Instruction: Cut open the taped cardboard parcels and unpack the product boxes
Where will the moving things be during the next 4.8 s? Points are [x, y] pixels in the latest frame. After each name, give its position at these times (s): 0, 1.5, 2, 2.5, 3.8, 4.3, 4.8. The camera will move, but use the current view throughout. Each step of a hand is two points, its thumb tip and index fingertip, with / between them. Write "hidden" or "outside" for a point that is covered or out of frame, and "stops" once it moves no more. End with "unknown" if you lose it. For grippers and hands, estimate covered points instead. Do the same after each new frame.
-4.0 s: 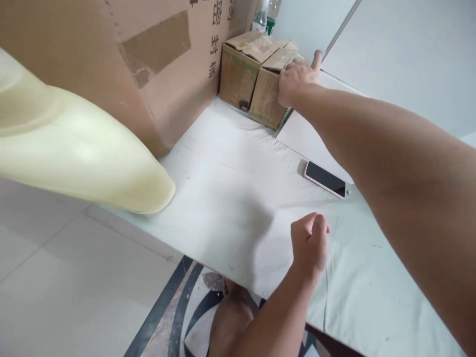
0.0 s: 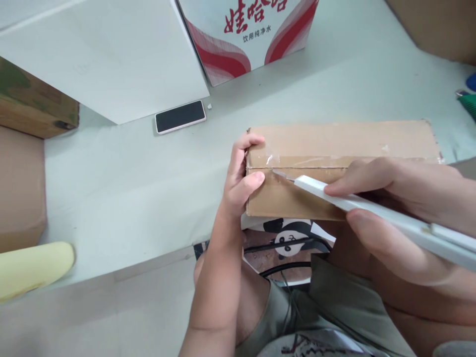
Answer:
plain brown cardboard parcel: [335, 167] [348, 169] [312, 168] [321, 174] [349, 226] [308, 191] [351, 212]
white and light blue product box: hidden hidden hidden [311, 156] [354, 219] [316, 205] [287, 198]
left hand: [265, 176]/[260, 142] [261, 172]/[254, 138] [246, 169]/[248, 143] [229, 166]/[226, 157] unknown

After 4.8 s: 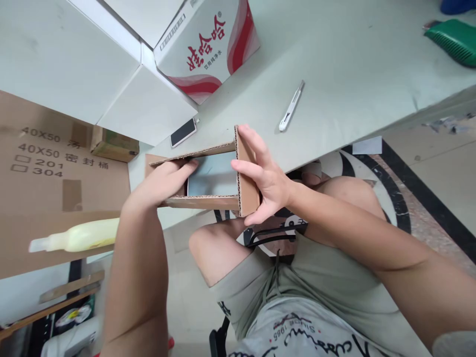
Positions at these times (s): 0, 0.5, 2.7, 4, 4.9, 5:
plain brown cardboard parcel: [208, 177] [202, 167] [181, 103] [176, 106] [207, 97] [207, 98]
white and light blue product box: [213, 177] [199, 162] hidden [162, 176] outside outside
left hand: [197, 158]/[198, 160] [180, 140]/[179, 145] unknown
right hand: [235, 224]/[214, 169] [221, 217]/[209, 175] [232, 114]/[235, 73] [210, 184]/[211, 151] unknown

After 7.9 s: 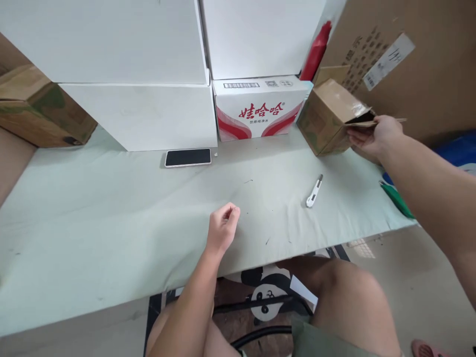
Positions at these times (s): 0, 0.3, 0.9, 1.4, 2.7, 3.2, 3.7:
plain brown cardboard parcel: [333, 117] [316, 109] stops
cardboard parcel with coconut print: [43, 109] [43, 109] [43, 109] [38, 123] [136, 194] [234, 186] [249, 206]
left hand: [239, 209]/[235, 221] [233, 203]/[232, 215] [169, 224]/[173, 230] [135, 213]/[151, 215] [24, 266]/[62, 234] [141, 219]/[166, 205] [224, 212]/[207, 181]
right hand: [374, 118]/[357, 120] [299, 114]/[287, 133] [106, 165]/[106, 165] [23, 135]/[9, 123] [233, 214]/[232, 198] [268, 197]/[257, 182] [307, 199]/[287, 189]

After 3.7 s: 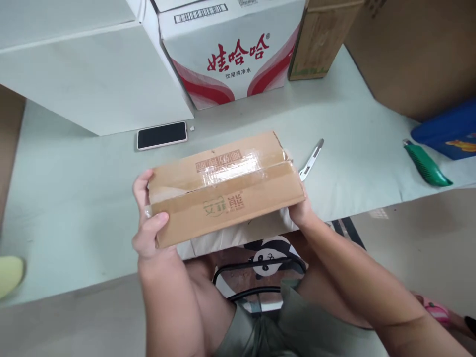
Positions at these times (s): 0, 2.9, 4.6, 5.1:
cardboard parcel with coconut print: [223, 190] [240, 214] stops
white utility knife: [312, 160] [239, 274] [251, 268] [261, 257]
left hand: [161, 214]/[147, 174] [175, 253]/[180, 226] [179, 253]/[180, 223] [180, 254]/[181, 222]
right hand: [289, 179]/[271, 165] [197, 285]/[216, 284] [209, 274]/[232, 287] [222, 270]/[260, 291]

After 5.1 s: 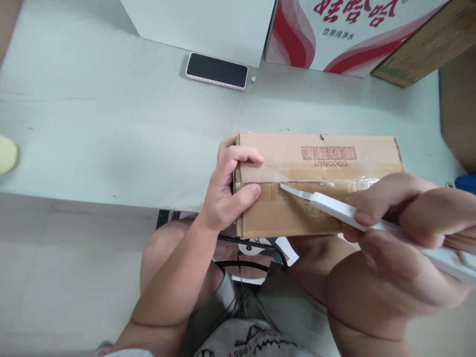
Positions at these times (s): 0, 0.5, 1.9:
white utility knife: [379, 230] [382, 251] [385, 243]
right hand: [347, 227]/[415, 261] [332, 239]/[324, 238] [337, 213]/[329, 233]

